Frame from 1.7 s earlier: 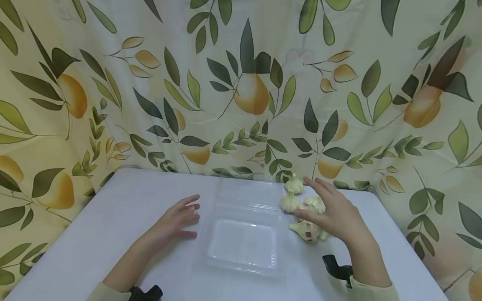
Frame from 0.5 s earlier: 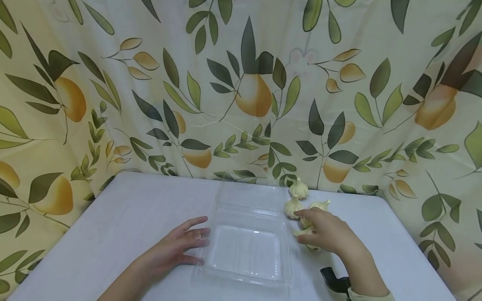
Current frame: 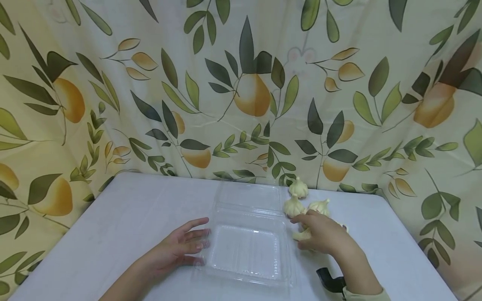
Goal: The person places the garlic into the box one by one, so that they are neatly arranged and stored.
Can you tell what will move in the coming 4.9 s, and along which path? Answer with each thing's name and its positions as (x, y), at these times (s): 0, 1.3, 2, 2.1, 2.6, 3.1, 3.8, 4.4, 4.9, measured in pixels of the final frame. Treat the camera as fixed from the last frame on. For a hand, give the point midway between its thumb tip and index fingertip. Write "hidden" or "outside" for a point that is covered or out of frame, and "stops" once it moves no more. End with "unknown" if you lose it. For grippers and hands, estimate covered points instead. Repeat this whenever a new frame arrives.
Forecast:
garlic bulb: (304, 237) (306, 231) (306, 222) (305, 219) (293, 221) (279, 224) (259, 235) (242, 248) (229, 254)
right hand: (302, 235) (311, 231) (308, 219) (306, 217) (294, 218) (281, 222) (262, 235) (246, 246) (233, 251)

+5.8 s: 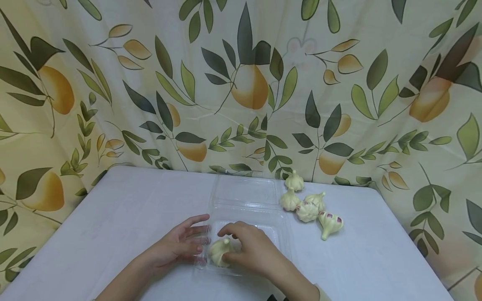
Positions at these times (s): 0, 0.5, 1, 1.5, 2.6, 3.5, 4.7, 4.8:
right hand: (230, 247) (265, 229) (297, 222) (313, 222) (325, 223) (332, 222) (329, 215) (327, 214)

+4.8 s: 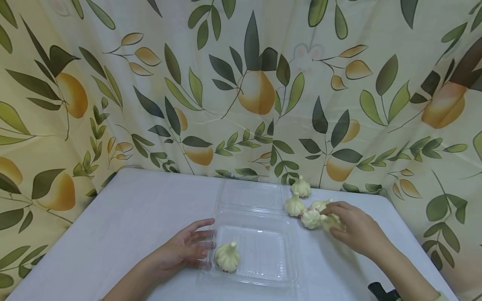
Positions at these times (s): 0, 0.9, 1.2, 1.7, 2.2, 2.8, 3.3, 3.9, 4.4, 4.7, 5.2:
garlic bulb: (331, 222) (318, 219) (312, 217) (303, 212) (293, 212) (282, 209) (271, 207) (259, 207) (249, 208) (239, 213) (229, 225)
right hand: (334, 222) (321, 216) (315, 214) (306, 211) (296, 213) (284, 210) (275, 208) (264, 208) (254, 208) (246, 214) (237, 224)

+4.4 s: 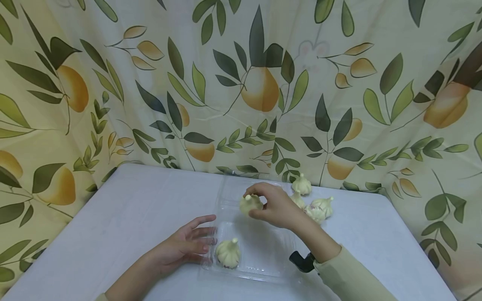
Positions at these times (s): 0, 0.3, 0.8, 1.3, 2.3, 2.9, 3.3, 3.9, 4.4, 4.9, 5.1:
garlic bulb: (251, 205) (242, 210) (231, 222) (228, 228) stops
right hand: (256, 205) (248, 211) (239, 221) (235, 228) (249, 215) (271, 206) (285, 203) (304, 202) (317, 194) (323, 194) (322, 197)

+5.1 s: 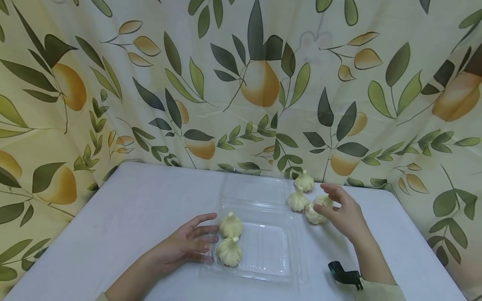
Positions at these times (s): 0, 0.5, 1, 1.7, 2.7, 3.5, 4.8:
garlic bulb: (324, 203) (324, 203) (322, 204) (322, 207) (325, 204) (322, 201) (294, 208)
right hand: (325, 194) (337, 192) (335, 199) (332, 207) (336, 199) (334, 192) (300, 201)

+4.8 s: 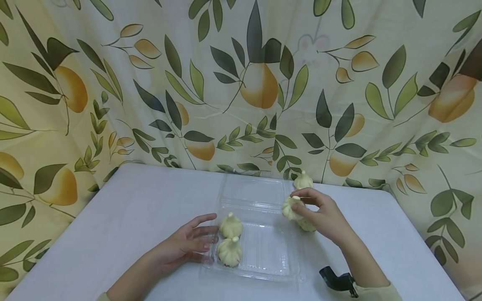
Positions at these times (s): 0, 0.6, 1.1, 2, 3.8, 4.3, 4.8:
garlic bulb: (293, 208) (281, 216) (272, 223) (260, 242) (254, 257) stops
right hand: (299, 201) (285, 208) (276, 216) (263, 237) (260, 245) (282, 224) (303, 213)

